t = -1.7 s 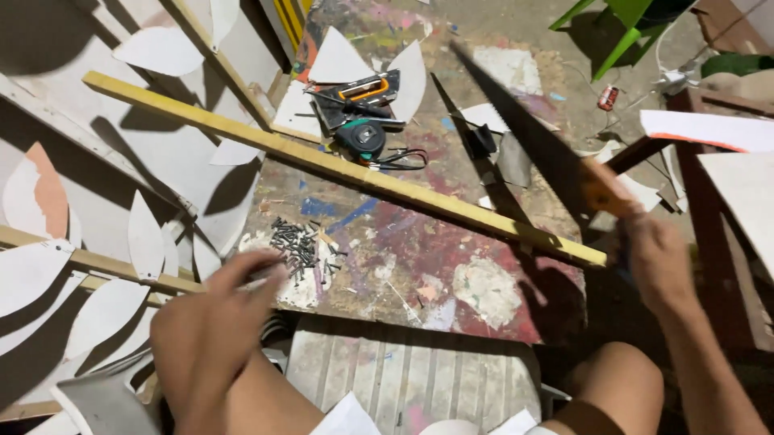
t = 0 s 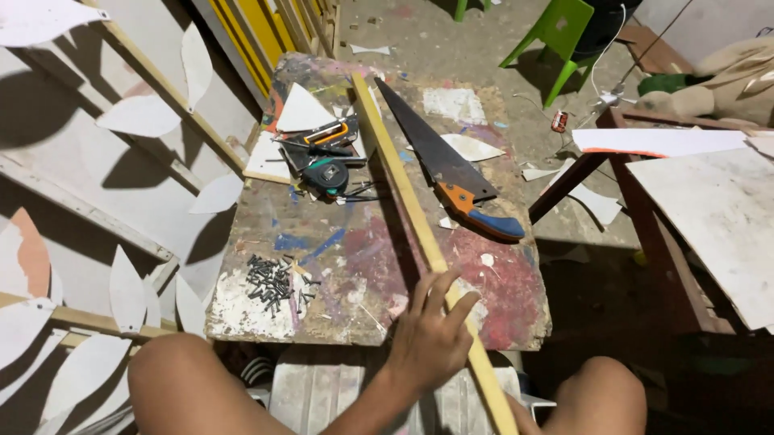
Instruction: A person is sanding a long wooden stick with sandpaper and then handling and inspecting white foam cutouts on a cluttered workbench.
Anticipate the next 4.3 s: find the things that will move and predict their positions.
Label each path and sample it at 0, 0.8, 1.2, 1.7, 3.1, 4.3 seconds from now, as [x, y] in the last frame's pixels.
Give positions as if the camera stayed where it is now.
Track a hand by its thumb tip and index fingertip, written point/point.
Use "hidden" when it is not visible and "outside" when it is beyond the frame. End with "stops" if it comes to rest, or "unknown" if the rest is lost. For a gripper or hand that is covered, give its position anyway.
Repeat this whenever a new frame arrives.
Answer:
long wooden stick: [431, 251] [387, 248] [392, 244] [391, 242] [399, 210] [405, 211]
hand saw with orange and blue handle: [445, 169] [442, 173] [465, 161] [502, 214] [519, 234] [518, 226]
left hand: [460, 324]/[475, 299] [395, 303]/[367, 264] [396, 298]/[384, 267] [397, 310]/[380, 291] [404, 273]/[394, 251] [410, 302]/[403, 272]
right hand: [496, 434]/[499, 382] [467, 244]/[490, 214] [483, 214]/[498, 222] [501, 276]/[521, 276] [495, 287]/[510, 307] [429, 184]/[432, 174]

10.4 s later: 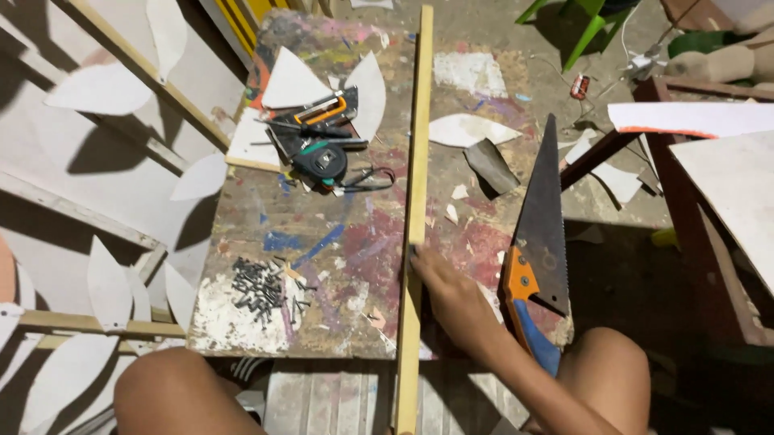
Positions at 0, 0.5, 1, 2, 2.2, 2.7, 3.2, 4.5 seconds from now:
long wooden stick: hidden hidden [412, 224] [401, 236] [398, 238] [409, 239] [412, 244] [403, 252]
small black folded sandpaper: [414, 251] [418, 288] [414, 238] outside [391, 401] [419, 365] [425, 359] [402, 357]
right hand: [438, 280]/[413, 253] [417, 310]/[416, 272] [415, 260]/[402, 258] outside [397, 417]/[392, 391] [436, 356]/[426, 343] [443, 352]/[436, 334] [421, 357]/[407, 352]

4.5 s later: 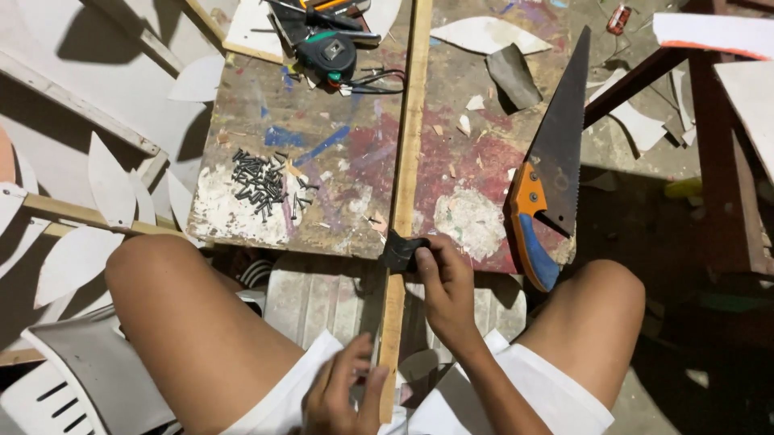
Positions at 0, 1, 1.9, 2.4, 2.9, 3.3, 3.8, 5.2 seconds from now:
long wooden stick: [409, 157] [414, 148] [412, 164] [413, 157] [408, 154] [408, 154] [417, 146] [423, 125]
small black folded sandpaper: [402, 251] [448, 221] [392, 364] [396, 338] [396, 319] [403, 245] [412, 153] [416, 59]
left hand: [381, 364]/[369, 341] [394, 360]/[371, 344] [356, 333]/[389, 400] [374, 350]/[378, 327] [363, 327]/[429, 348] [361, 325]/[403, 403] [367, 330]/[403, 357] [403, 365]/[390, 349]
right hand: [421, 251]/[406, 248] [463, 238]/[449, 209] [405, 334]/[399, 298] [409, 337]/[404, 298] [408, 365]/[395, 324] [401, 314]/[400, 312] [426, 183]/[401, 172] [420, 61]/[403, 77]

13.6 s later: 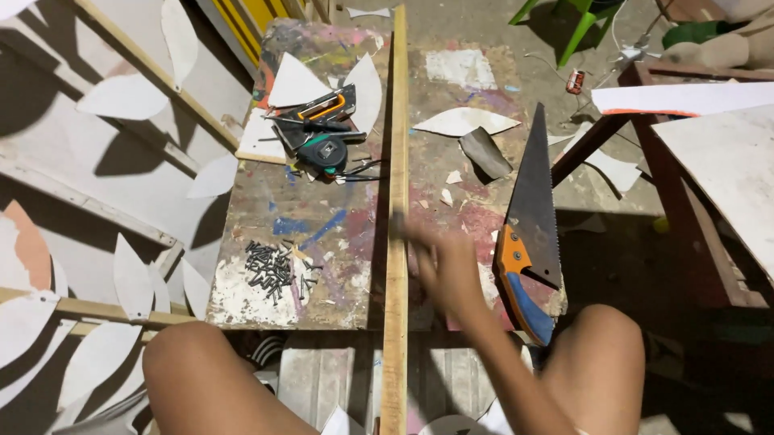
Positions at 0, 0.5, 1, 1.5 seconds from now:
small black folded sandpaper: [397, 225] [398, 214] [384, 307] [388, 368]
right hand: [412, 243]/[390, 231] [420, 255]/[400, 227] [415, 322]/[387, 286] [407, 366]/[397, 331]

